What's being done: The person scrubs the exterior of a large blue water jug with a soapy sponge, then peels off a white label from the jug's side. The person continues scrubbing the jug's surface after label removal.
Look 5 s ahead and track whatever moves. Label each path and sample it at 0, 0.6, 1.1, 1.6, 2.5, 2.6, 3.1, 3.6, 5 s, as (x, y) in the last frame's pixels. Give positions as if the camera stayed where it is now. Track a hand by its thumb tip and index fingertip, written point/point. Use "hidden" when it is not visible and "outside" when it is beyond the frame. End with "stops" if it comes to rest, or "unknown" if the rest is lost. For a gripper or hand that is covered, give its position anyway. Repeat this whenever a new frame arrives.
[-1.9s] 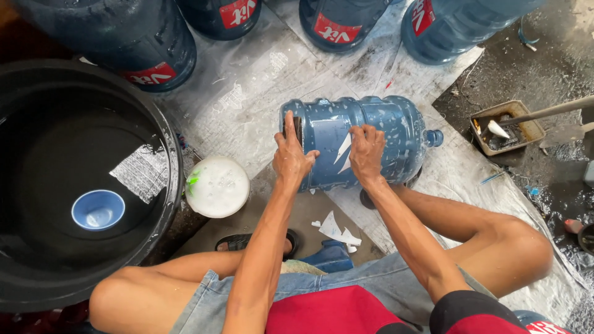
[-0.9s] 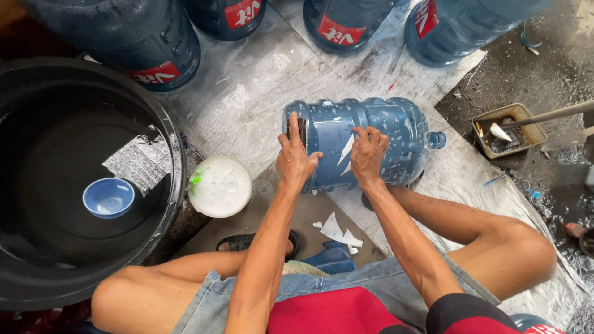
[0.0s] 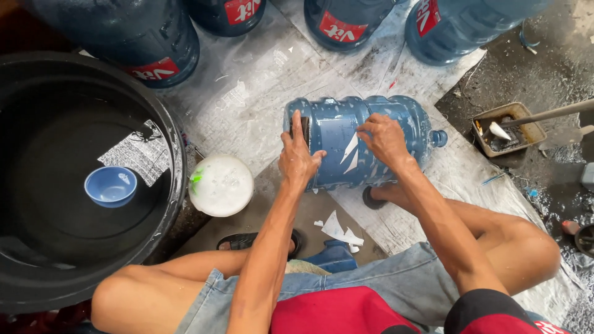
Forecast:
right hand: (358, 134)/(359, 132) (361, 136)/(357, 133) (364, 137)/(358, 136) (357, 133)/(359, 132) (359, 137)/(359, 134) (360, 137)/(359, 132) (357, 133)/(362, 134) (360, 134)/(363, 135) (358, 146)/(361, 148)

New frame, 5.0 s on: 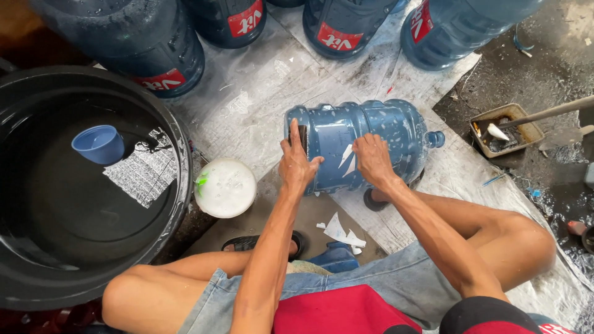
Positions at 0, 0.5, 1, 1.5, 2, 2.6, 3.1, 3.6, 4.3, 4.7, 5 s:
white label strip: (347, 153) (343, 161) (351, 237) hidden hidden hidden hidden hidden hidden hidden hidden
right hand: (355, 148)/(359, 149) (349, 171)/(350, 173) (361, 239)/(344, 221) (358, 160)/(357, 151) (356, 158)/(355, 151) (357, 160)/(357, 151) (356, 156)/(357, 152) (358, 154)/(359, 154) (357, 164)/(358, 155) (353, 164)/(355, 163) (353, 180)/(352, 181)

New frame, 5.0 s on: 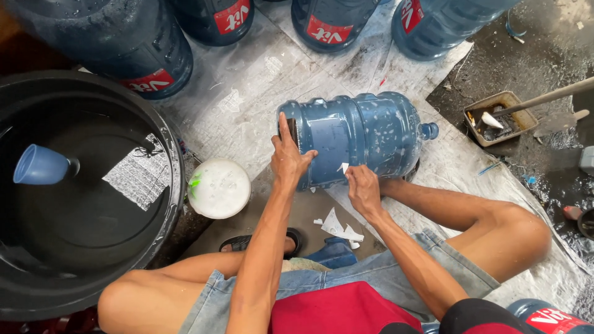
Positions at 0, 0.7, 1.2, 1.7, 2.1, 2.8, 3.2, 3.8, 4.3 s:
small dark scrub brush: (291, 131) (289, 128) (286, 118) (286, 118) (285, 119) (286, 118) (286, 120) (295, 153) (296, 151)
triangular white label scrap: (344, 168) (331, 193) hidden hidden hidden hidden hidden hidden hidden
left hand: (316, 153)/(279, 114) (315, 150)/(277, 111) (312, 141)/(273, 103) (312, 138)/(273, 101) (313, 140)/(273, 103) (313, 139)/(273, 104) (315, 140)/(273, 105) (321, 169)/(284, 136) (321, 169)/(285, 136)
right hand: (347, 175)/(347, 176) (336, 193)/(342, 187) (337, 164)/(338, 157) (336, 161)/(337, 157) (336, 163)/(338, 156) (338, 157)/(339, 155) (336, 162)/(339, 162) (339, 144)/(349, 145) (311, 133)/(321, 114)

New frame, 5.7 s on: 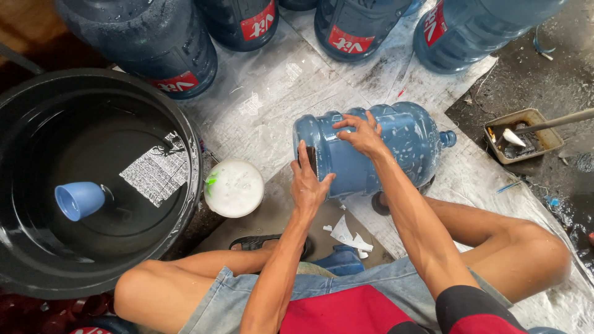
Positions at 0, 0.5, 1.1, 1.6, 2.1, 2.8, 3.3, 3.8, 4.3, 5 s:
large blue water jug: (368, 150) (368, 150) (368, 149) (369, 149) (368, 149) (368, 151) (371, 150) (372, 148) (367, 140) (372, 136)
small dark scrub brush: (309, 159) (309, 157) (309, 158) (308, 158) (308, 158) (302, 162) (296, 164) (237, 178) (237, 188) (358, 145)
left hand: (334, 177)/(300, 141) (334, 176)/(300, 141) (334, 176)/(299, 141) (334, 176)/(298, 141) (334, 176)/(298, 141) (331, 178)/(290, 145) (314, 171)/(286, 144) (252, 186)/(231, 168) (246, 190)/(231, 176) (356, 161)/(366, 132)
right hand: (338, 137)/(335, 129) (339, 136)/(348, 126) (334, 137)/(353, 120) (333, 138)/(353, 120) (337, 139)/(352, 120) (375, 120)/(369, 113) (357, 135)/(359, 130) (391, 150)/(388, 158) (338, 116)/(338, 112) (368, 190)/(358, 201)

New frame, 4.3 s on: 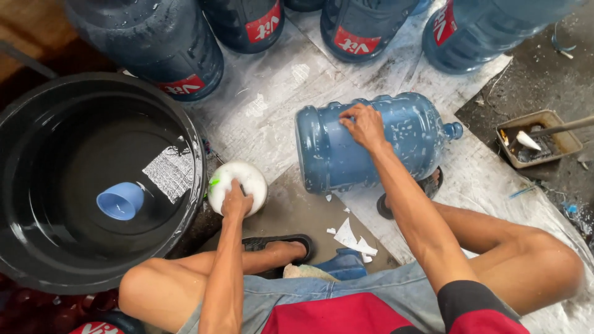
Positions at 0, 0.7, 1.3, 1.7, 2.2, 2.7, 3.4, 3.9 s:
large blue water jug: (371, 143) (375, 140) (351, 151) (347, 149) (355, 163) (360, 157) (359, 159) (362, 169)
small dark scrub brush: (240, 190) (360, 149) (312, 160) (324, 106) (295, 122) (324, 141) (327, 136) (327, 132)
left hand: (250, 193)/(235, 179) (358, 165)/(368, 136) (313, 169)/(317, 141) (337, 121)/(329, 106) (306, 130)/(303, 111) (320, 149)/(319, 131) (316, 139)/(316, 123) (320, 133)/(320, 117)
right hand: (342, 119)/(341, 115) (372, 194)/(362, 204) (425, 137)/(420, 144) (427, 163)/(428, 169) (444, 166)/(440, 169) (452, 171)/(444, 176) (451, 173)/(443, 178) (457, 176)/(455, 172)

